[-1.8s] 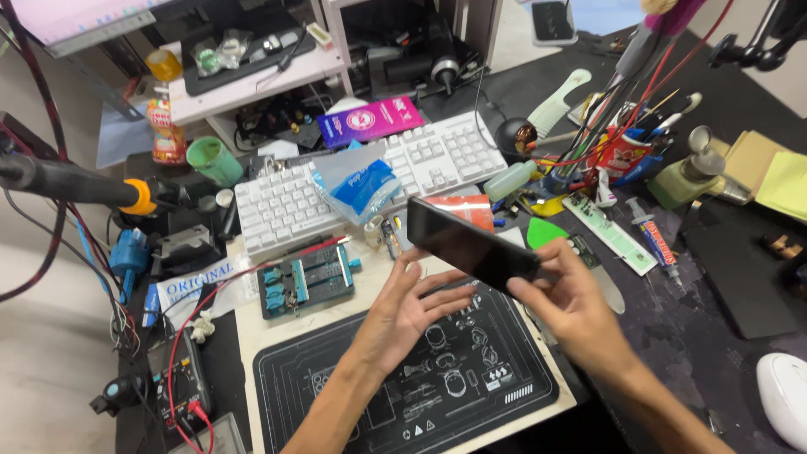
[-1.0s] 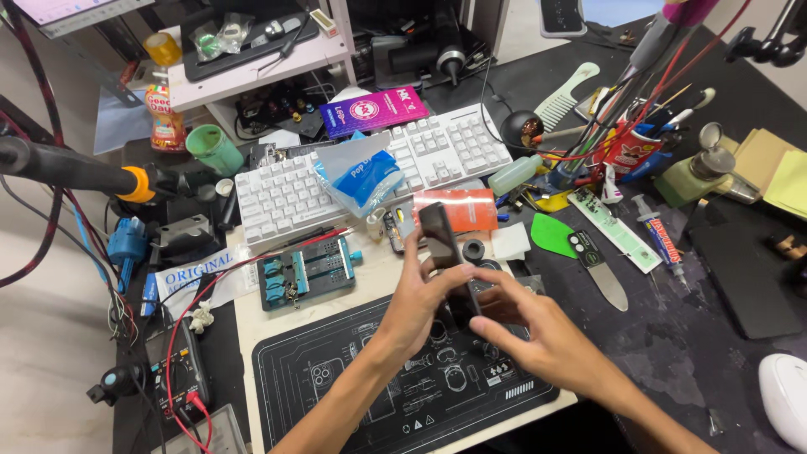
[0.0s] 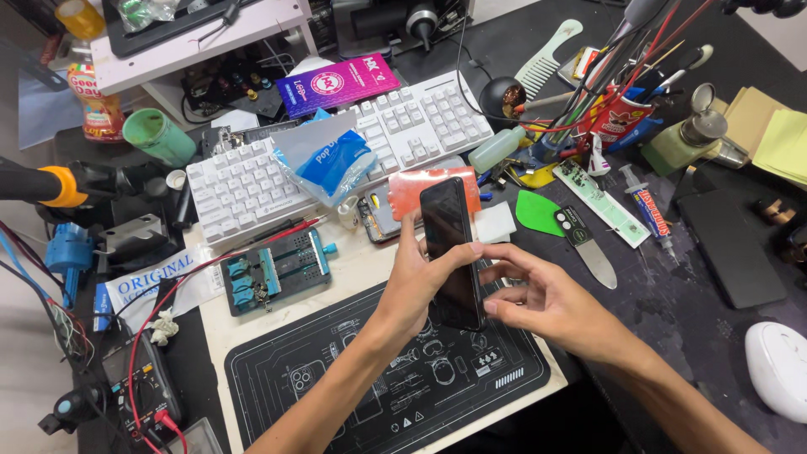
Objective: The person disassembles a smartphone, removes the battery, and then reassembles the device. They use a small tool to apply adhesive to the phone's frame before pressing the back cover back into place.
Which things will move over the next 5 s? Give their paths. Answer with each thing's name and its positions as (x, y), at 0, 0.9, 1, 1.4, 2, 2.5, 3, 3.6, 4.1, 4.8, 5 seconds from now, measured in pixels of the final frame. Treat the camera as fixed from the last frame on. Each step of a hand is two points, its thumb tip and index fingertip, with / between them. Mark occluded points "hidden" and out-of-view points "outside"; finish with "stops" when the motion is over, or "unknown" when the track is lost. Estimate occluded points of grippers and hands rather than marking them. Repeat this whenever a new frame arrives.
black smartphone: (453, 252) (453, 250) (454, 252) (453, 255) (449, 255) (451, 257) (451, 258) (462, 265) (472, 269) (479, 280) (461, 269)
left hand: (474, 249)/(443, 207) (482, 247)/(439, 194) (481, 244)/(445, 197) (476, 243)/(443, 194) (468, 241)/(426, 191) (469, 243)/(430, 193) (469, 243)/(435, 193) (483, 253)/(446, 204) (494, 265)/(462, 202) (505, 283)/(471, 211) (508, 289)/(472, 212)
right hand: (493, 309)/(474, 253) (486, 302)/(477, 257) (487, 298)/(479, 255) (486, 309)/(478, 257) (483, 311)/(475, 258) (482, 305)/(476, 256) (479, 307)/(475, 262) (492, 280)/(484, 280) (500, 272)/(508, 199) (529, 240)/(519, 225) (526, 245)/(513, 232)

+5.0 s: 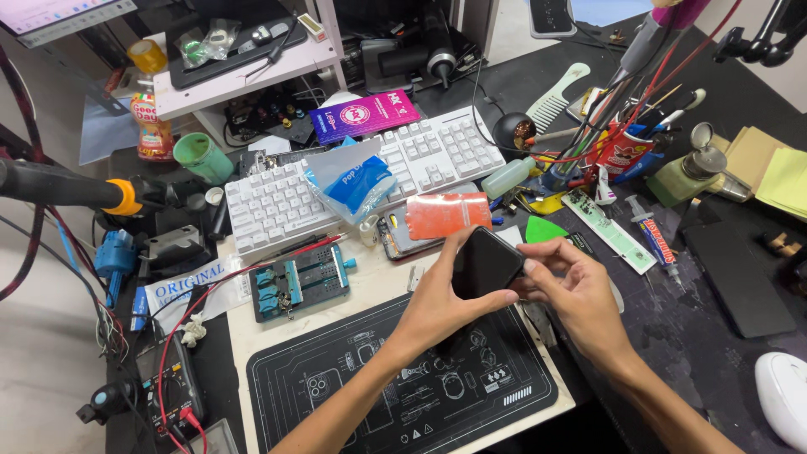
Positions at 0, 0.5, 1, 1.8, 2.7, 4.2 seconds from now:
black smartphone: (469, 284) (460, 277) (463, 288) (466, 298) (461, 300) (492, 259)
left hand: (513, 302)/(481, 231) (497, 313)/(488, 231) (497, 327)/(497, 245) (495, 341)/(492, 266) (481, 348)/(495, 271) (476, 312)/(492, 215)
right hand: (531, 264)/(520, 251) (525, 286)/(505, 269) (522, 283)/(513, 287) (526, 280)/(509, 265) (524, 283)/(507, 282) (558, 288)/(530, 272)

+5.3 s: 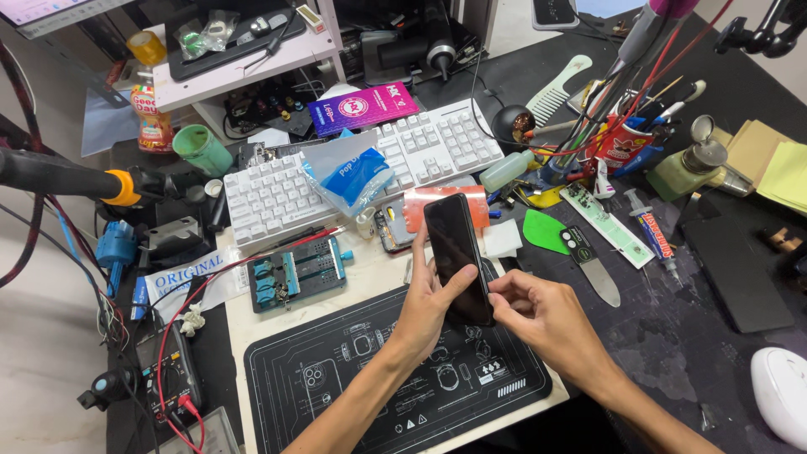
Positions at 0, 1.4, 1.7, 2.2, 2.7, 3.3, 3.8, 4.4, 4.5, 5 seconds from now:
black smartphone: (458, 259) (477, 276) (430, 245) (435, 253) (436, 255) (452, 263) (474, 285) stops
left hand: (472, 272)/(428, 218) (499, 308)/(452, 226) (446, 262)/(419, 217) (449, 265)/(428, 232) (469, 278)/(427, 226) (475, 299)/(443, 226) (493, 328)/(461, 239) stops
right hand: (494, 301)/(491, 293) (505, 282)/(499, 264) (502, 303)/(487, 271) (482, 316)/(472, 281) (487, 315)/(483, 283) (499, 301)/(481, 270) (497, 307)/(486, 265) (497, 309)/(485, 270) (498, 309)/(486, 270) (496, 311)/(483, 277)

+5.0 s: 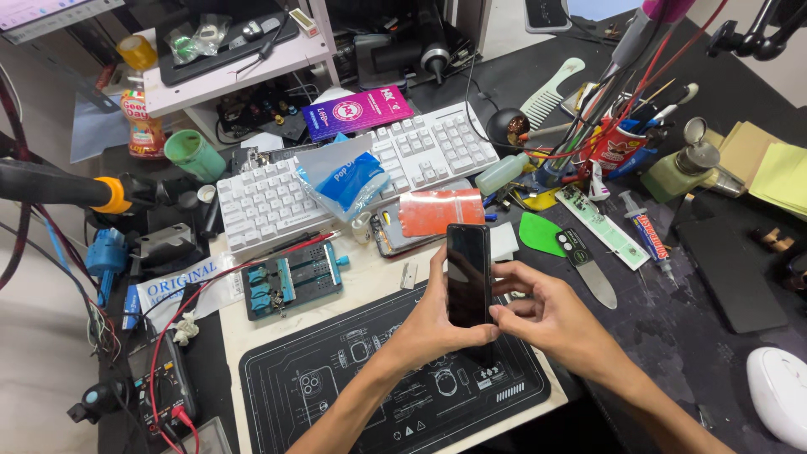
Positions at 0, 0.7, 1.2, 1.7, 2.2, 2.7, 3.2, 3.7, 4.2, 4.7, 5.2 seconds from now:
black smartphone: (469, 290) (470, 289) (475, 290) (481, 297) (490, 302) (450, 268) (450, 268) (455, 271) (456, 271) (461, 277) (479, 289)
left hand: (494, 334)/(457, 237) (499, 327)/(464, 236) (502, 333)/(463, 234) (505, 341)/(473, 241) (509, 351)/(480, 246) (470, 297)/(414, 213) (467, 304)/(419, 215) (467, 309)/(428, 215) (467, 308)/(434, 216) (468, 314)/(439, 217) (478, 349)/(466, 227)
right hand: (493, 314)/(479, 279) (493, 309)/(480, 278) (501, 294)/(488, 282) (507, 276)/(500, 225) (525, 253)/(509, 236) (491, 303)/(476, 257) (472, 340)/(464, 273) (476, 348)/(467, 282) (473, 348)/(465, 282) (476, 349)/(472, 279) (545, 270)/(523, 241)

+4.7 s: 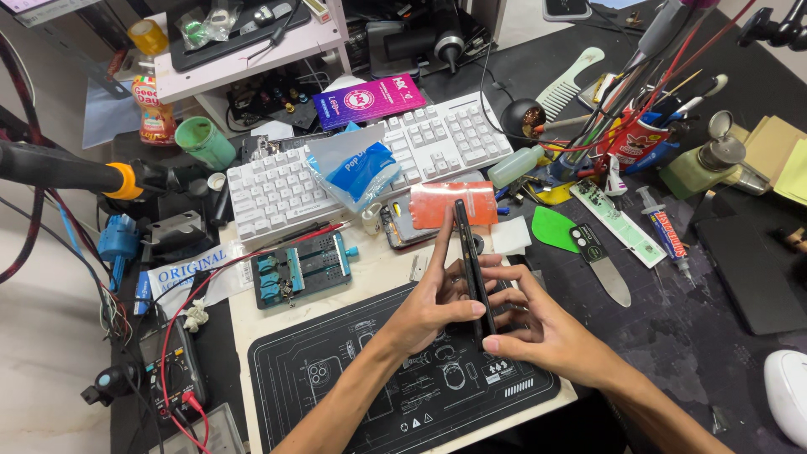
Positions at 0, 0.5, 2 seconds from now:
black smartphone: (473, 272) (492, 286) (477, 283)
left hand: (480, 310)/(451, 211) (489, 346)/(479, 222) (490, 325)/(453, 221)
right hand: (487, 346)/(483, 275) (561, 267)/(538, 237) (518, 304)/(502, 257)

